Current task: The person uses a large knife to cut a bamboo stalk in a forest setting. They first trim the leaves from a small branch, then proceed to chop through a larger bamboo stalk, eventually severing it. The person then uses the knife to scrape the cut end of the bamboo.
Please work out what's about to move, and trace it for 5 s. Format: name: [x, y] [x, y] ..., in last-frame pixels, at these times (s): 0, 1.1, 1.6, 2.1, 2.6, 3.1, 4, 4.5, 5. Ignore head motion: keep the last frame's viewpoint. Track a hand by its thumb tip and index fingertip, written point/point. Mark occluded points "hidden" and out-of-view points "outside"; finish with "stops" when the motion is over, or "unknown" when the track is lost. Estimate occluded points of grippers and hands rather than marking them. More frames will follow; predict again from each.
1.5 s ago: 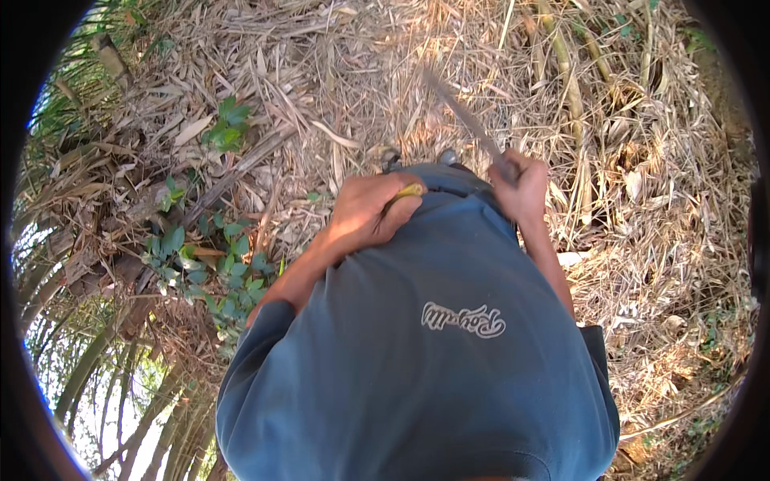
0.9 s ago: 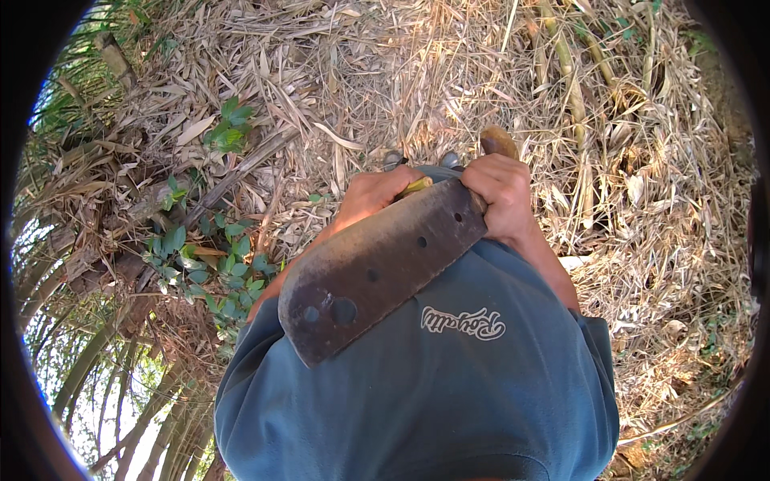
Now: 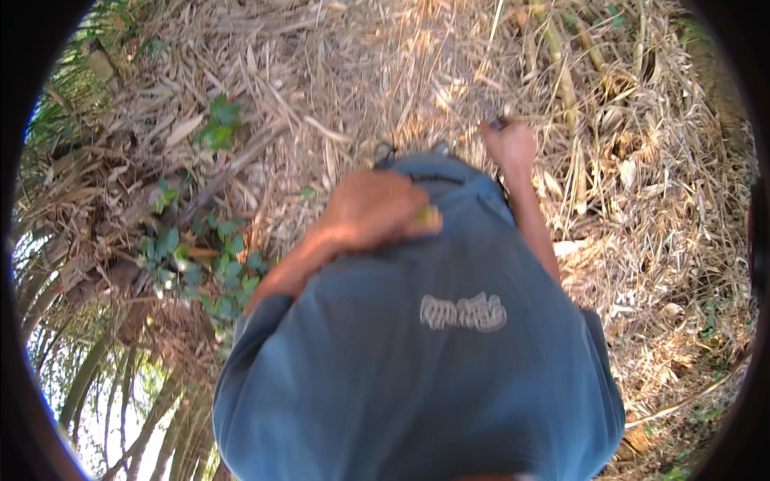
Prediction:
large knife with wooden handle: [493, 120] [408, 227] [445, 102] [413, 221] [412, 227] [420, 166] [417, 241] [488, 120] [509, 158]
short green bamboo stick: [425, 216] [405, 174] [425, 238] [405, 171] [409, 175] [433, 221] [412, 190] [434, 184] [397, 141]
left hand: [432, 219]/[420, 203] [416, 199]/[413, 171] [430, 233]/[421, 211] [414, 191]/[409, 166] [423, 200]/[415, 176] [432, 220]/[427, 203] [424, 215]/[418, 191] [441, 200]/[430, 201] [375, 120]/[399, 159]
right hand: [482, 146]/[493, 144] [450, 185]/[467, 174] [469, 133]/[480, 135] [455, 181]/[471, 173] [456, 190]/[471, 178] [460, 151]/[468, 146] [460, 198]/[475, 186] [482, 126]/[497, 135] [506, 181]/[516, 190]

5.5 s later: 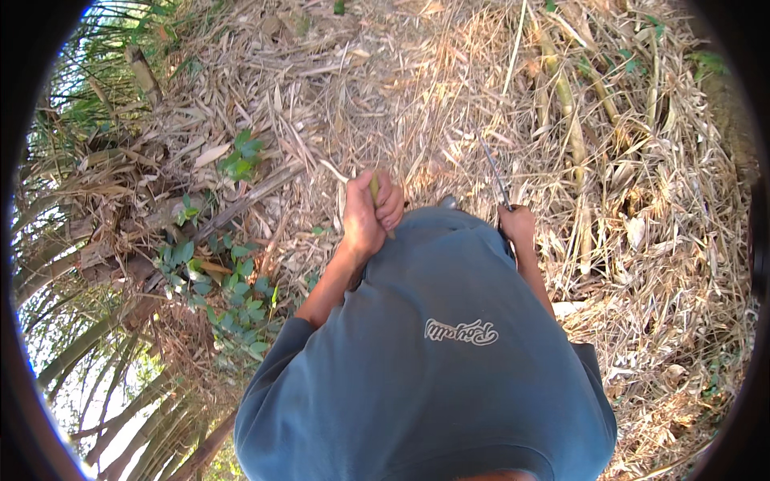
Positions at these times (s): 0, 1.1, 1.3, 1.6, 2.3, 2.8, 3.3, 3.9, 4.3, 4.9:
large knife with wooden handle: [500, 186] [522, 116] [527, 105] [511, 48] outside outside outside hidden hidden hidden
short green bamboo stick: [375, 192] [310, 28] [292, 2] outside outside outside outside outside outside outside
left hand: [364, 168]/[378, 200] [291, 28]/[297, 23] outside outside outside outside outside outside outside outside
right hand: [500, 209]/[508, 214] [512, 108]/[524, 118] [506, 88]/[518, 107] [491, 55]/[501, 72] outside outside outside unknown

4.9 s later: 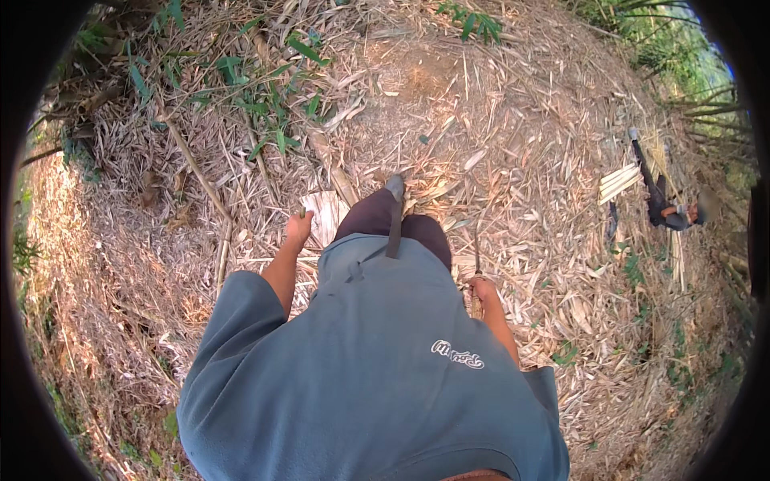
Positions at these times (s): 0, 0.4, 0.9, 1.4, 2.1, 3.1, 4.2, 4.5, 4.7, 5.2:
large knife with wooden handle: [478, 262] [504, 181] [525, 74] outside [396, 21] [384, 45] stops
short green bamboo stick: [301, 214] [320, 192] [354, 156] [400, 112] [378, 53] [356, 28] [321, 26] [318, 23] [318, 23] [323, 27]
left hand: [310, 211]/[304, 220] [316, 226]/[323, 234] [389, 227]/[399, 232] [394, 101]/[412, 111] [376, 47]/[382, 53] [367, 29]/[363, 32] [327, 28]/[329, 29] stops
right hand: [469, 280]/[469, 286] [547, 248]/[551, 254] [524, 79]/[532, 83] outside [418, 18]/[421, 12] [366, 28]/[368, 23] [357, 92]/[352, 90] [364, 90]/[360, 90] [367, 93]/[363, 93] [377, 115]/[373, 116]

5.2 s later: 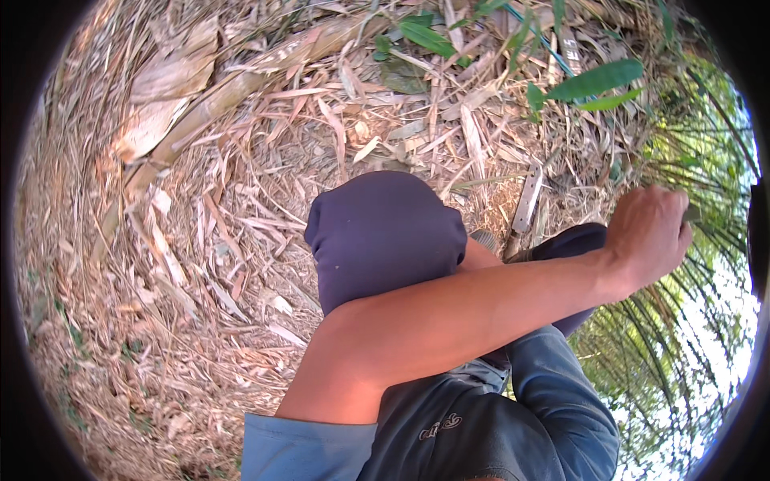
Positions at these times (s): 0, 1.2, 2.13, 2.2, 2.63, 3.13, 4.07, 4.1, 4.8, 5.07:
short green bamboo stick: [691, 213] [667, 230] [642, 76] [650, 92] [650, 97] [720, 95] outside outside outside outside
left hand: [678, 220]/[671, 226] [660, 236]/[648, 235] unknown
right hand: [370, 188]/[370, 175] [402, 144]/[415, 128] [378, 106]/[370, 91] [380, 112]/[371, 88] [403, 109]/[401, 81] [411, 92]/[409, 71] [395, 23]/[412, 33] [399, 24]/[417, 34] [630, 129]/[615, 106] [566, 255]/[563, 261]

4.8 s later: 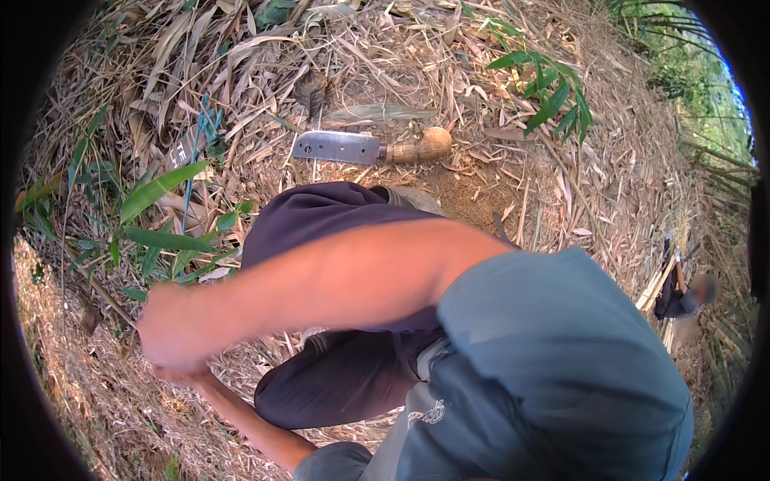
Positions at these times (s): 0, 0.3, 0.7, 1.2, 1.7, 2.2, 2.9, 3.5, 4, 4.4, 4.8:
short green bamboo stick: [163, 364] [165, 360] [165, 361] [163, 349] [160, 350] [150, 383] [176, 408] [165, 407] [161, 422] [161, 431] [166, 434]
long thin pale bamboo strip: hidden hidden hidden [496, 65] outside [125, 366] [191, 394] [191, 393] [191, 381] [186, 378] [193, 377]
left hand: [151, 370]/[173, 370] [150, 363]/[170, 363] [151, 363]/[171, 363] [146, 350]/[168, 353] [143, 349]/[165, 353] [127, 394]/[124, 371] [163, 416]/[163, 404] [149, 401]/[159, 396] [147, 412]/[158, 407] [141, 424]/[164, 415] [144, 429]/[161, 415]
right hand: [184, 354]/[182, 343] [395, 78]/[411, 72] [463, 115]/[470, 114] [522, 105]/[514, 107] [507, 51]/[491, 54] [172, 371]/[186, 372] [226, 370]/[237, 362] [224, 383]/[246, 381] [217, 355]/[239, 346] [212, 344]/[235, 336] [216, 345]/[234, 338]

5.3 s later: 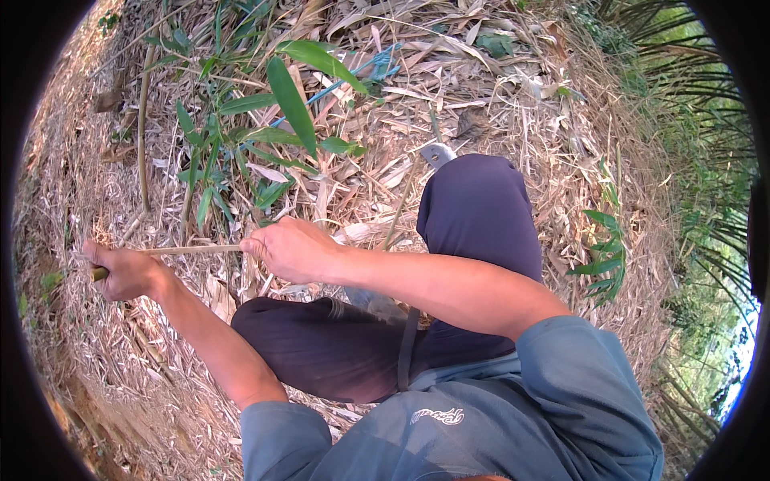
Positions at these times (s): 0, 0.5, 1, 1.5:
short green bamboo stick: [101, 273] [106, 269] [124, 241] [230, 152]
long thin pale bamboo strip: [186, 250] [186, 238] [177, 224] [350, 8]
left hand: [86, 248]/[110, 245] [95, 240]/[112, 246] [91, 240]/[113, 233] [227, 162]/[236, 162]
right hand: [247, 245]/[264, 254] [243, 240]/[257, 230] [243, 223]/[255, 220] [284, 76]/[289, 65]

